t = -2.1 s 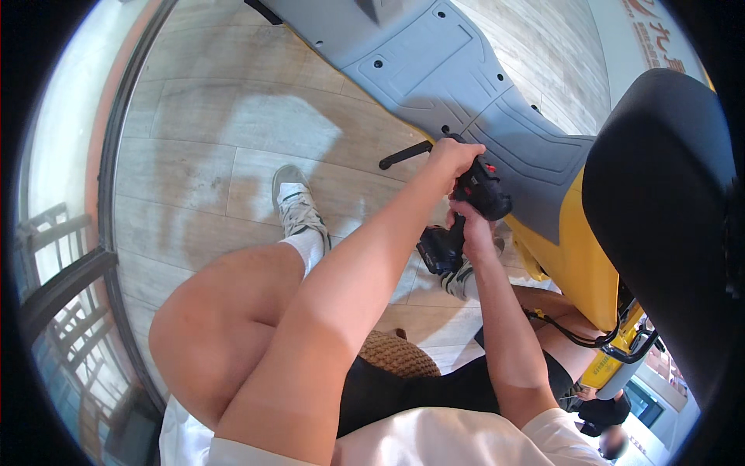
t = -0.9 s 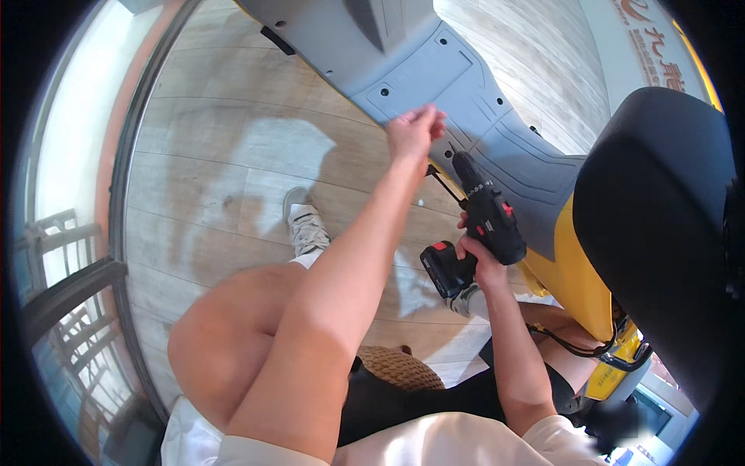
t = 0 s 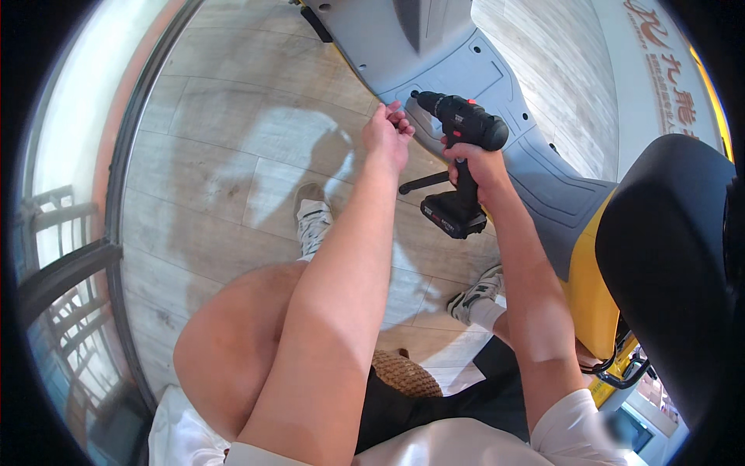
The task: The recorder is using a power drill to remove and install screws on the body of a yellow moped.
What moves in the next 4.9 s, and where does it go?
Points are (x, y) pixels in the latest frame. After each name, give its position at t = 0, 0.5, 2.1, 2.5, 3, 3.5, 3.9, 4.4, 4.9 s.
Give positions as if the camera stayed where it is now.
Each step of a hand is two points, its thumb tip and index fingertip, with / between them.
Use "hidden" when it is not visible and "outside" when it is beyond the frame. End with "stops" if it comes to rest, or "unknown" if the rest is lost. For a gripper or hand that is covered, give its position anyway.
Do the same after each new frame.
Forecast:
black cordless power drill: (463, 142) (446, 98) (471, 108) (468, 110) (465, 126) (467, 137) (462, 143) (465, 154) (454, 138)
left hand: (380, 105)/(398, 104) (379, 104)/(393, 102) (380, 103)/(395, 102) (379, 103)/(396, 102) (380, 99)/(393, 100) (381, 97)/(392, 103) (389, 92)/(392, 95) (405, 100)/(400, 91) (408, 101)/(411, 105)
right hand: (447, 151)/(445, 142) (425, 106)/(435, 105) (448, 109)/(452, 110) (442, 111)/(447, 114) (446, 127)/(451, 127) (450, 137)/(449, 137) (449, 149)/(444, 136) (450, 163)/(447, 149) (431, 135)/(438, 137)

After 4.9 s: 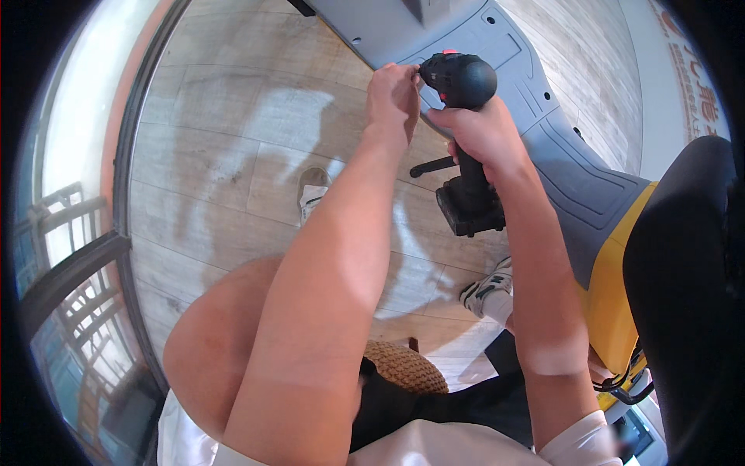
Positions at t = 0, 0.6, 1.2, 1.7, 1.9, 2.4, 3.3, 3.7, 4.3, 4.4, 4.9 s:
black cordless power drill: (463, 119) (480, 125) (478, 130) (475, 126) (475, 125) (473, 109) (477, 131) (501, 155) (465, 229) (457, 235) (462, 253)
left hand: (413, 77)/(417, 81) (412, 80)/(408, 69) (411, 79)/(405, 70) (411, 79)/(404, 70) (410, 78)/(403, 69) (411, 82)/(405, 68) (417, 81)/(406, 65) (394, 70)/(379, 65) (333, 136)/(323, 138) (344, 110)/(329, 106) (358, 80)/(354, 78)
right hand: (436, 115)/(445, 117) (462, 123)/(456, 116) (462, 136)/(454, 122) (457, 132)/(454, 120) (456, 129)/(455, 117) (446, 115)/(453, 109) (450, 140)/(455, 121) (477, 171)/(481, 147) (450, 247)/(451, 227) (444, 251)/(443, 233) (454, 271)/(457, 258)

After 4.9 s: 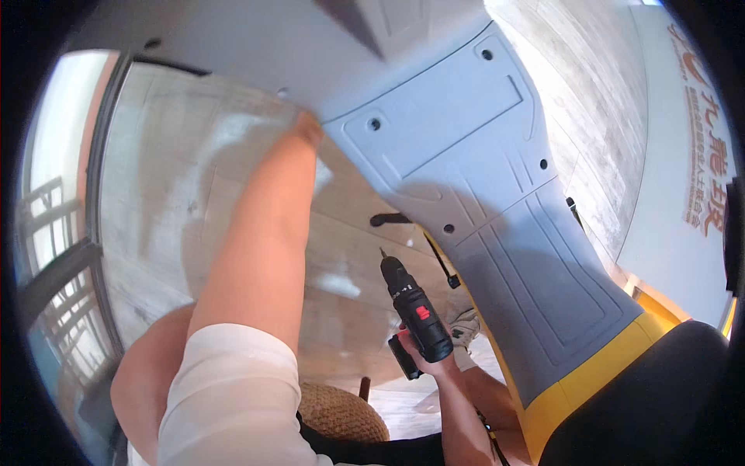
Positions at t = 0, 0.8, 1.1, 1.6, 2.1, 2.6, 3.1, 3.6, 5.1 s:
black cordless power drill: (414, 322) (414, 307) (417, 307) (389, 321) (385, 336) (401, 394) (427, 457) (408, 454) (499, 248)
black hinged moped seat: (646, 402) (646, 402) (646, 402) (646, 402) (646, 402) hidden hidden (628, 387) (606, 433)
left hand: (336, 105)/(334, 101) (319, 152)/(313, 150) (311, 161)/(305, 157) (338, 188)/(335, 209) (301, 341)/(319, 355) unknown
right hand: (403, 339)/(409, 326) (399, 329)/(402, 316) (398, 328)/(401, 316) (381, 328)/(386, 318) (373, 334)/(375, 331) (384, 398)/(387, 393) (405, 463)/(417, 456) (390, 462)/(399, 454) (492, 227)/(489, 221)

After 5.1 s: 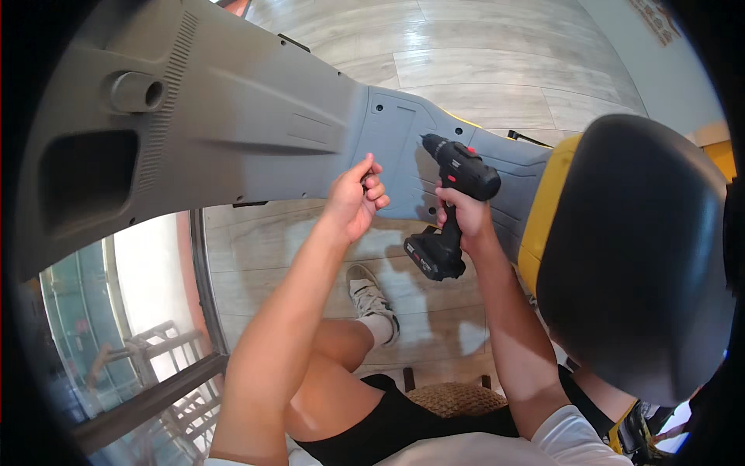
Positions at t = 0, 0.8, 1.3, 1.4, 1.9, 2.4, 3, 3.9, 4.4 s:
black cordless power drill: (456, 196) (425, 144) (425, 103) (429, 103) (433, 110) (434, 109) (414, 101) (423, 97) (416, 97)
left hand: (368, 154)/(375, 169) (397, 138)/(399, 158) (331, 96)/(345, 108) (322, 94)/(335, 105) (306, 99)/(319, 109) (302, 107)/(317, 115) stops
right hand: (438, 187)/(439, 186) (414, 146)/(413, 144) (390, 95)/(399, 99) (392, 94)/(400, 97) (414, 104)/(418, 110) (415, 106)/(417, 112) (393, 102)/(402, 105) (405, 95)/(409, 99) unknown

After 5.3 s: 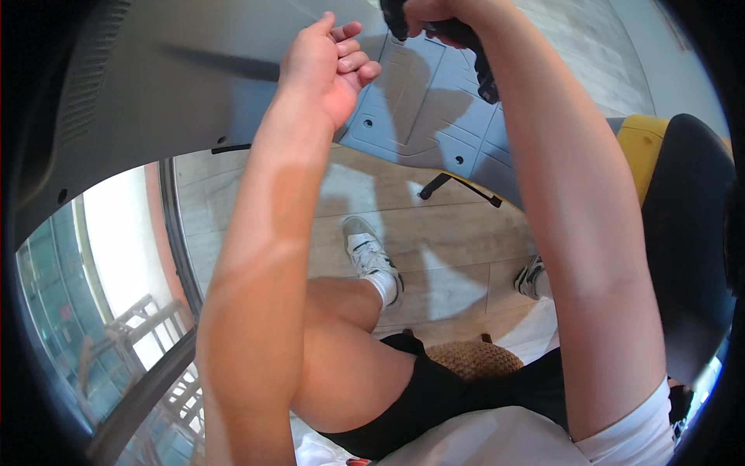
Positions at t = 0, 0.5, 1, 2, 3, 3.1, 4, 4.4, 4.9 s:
black cordless power drill: (442, 29) (440, 35) (443, 35) (448, 32) (447, 45) (440, 47) (448, 78) (453, 94) (479, 156)
right hand: (414, 33)/(434, 39) (413, 39)/(421, 40) (409, 37)/(419, 39) (410, 28)/(420, 30) (409, 29)/(416, 35) (404, 37)/(410, 42) (430, 71)/(430, 76) (439, 86)/(431, 85) (479, 176)/(454, 149)

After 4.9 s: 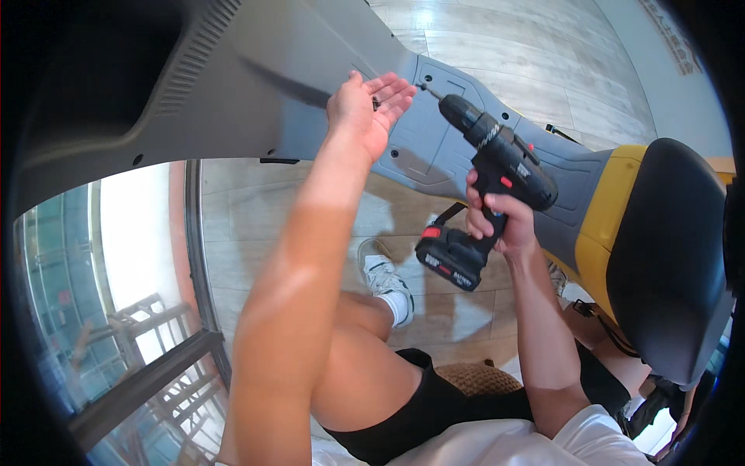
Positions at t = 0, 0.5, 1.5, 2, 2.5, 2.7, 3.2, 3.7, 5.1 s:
black cordless power drill: (491, 184) (485, 205) (529, 169) (527, 169) (524, 165) (523, 159) (513, 123) (449, 166) hidden
handful of small dark screws: (376, 104) (396, 109) (377, 95) (376, 95) (378, 96) (385, 99) (384, 97) (360, 115) hidden
left hand: (352, 73)/(389, 79) (389, 79)/(417, 87) (373, 65)/(385, 67) (372, 65)/(386, 68) (373, 66)/(386, 68) (379, 69)/(392, 72) (383, 65)/(392, 68) (355, 85)/(367, 87) (437, 174)/(441, 172)
right hand: (491, 200)/(471, 178) (469, 222)/(456, 198) (523, 159)/(520, 154) (518, 160)/(514, 156) (513, 151)/(513, 153) (514, 132)/(516, 138) (491, 114)/(503, 123) (451, 190)/(452, 180) (480, 312)/(482, 304)

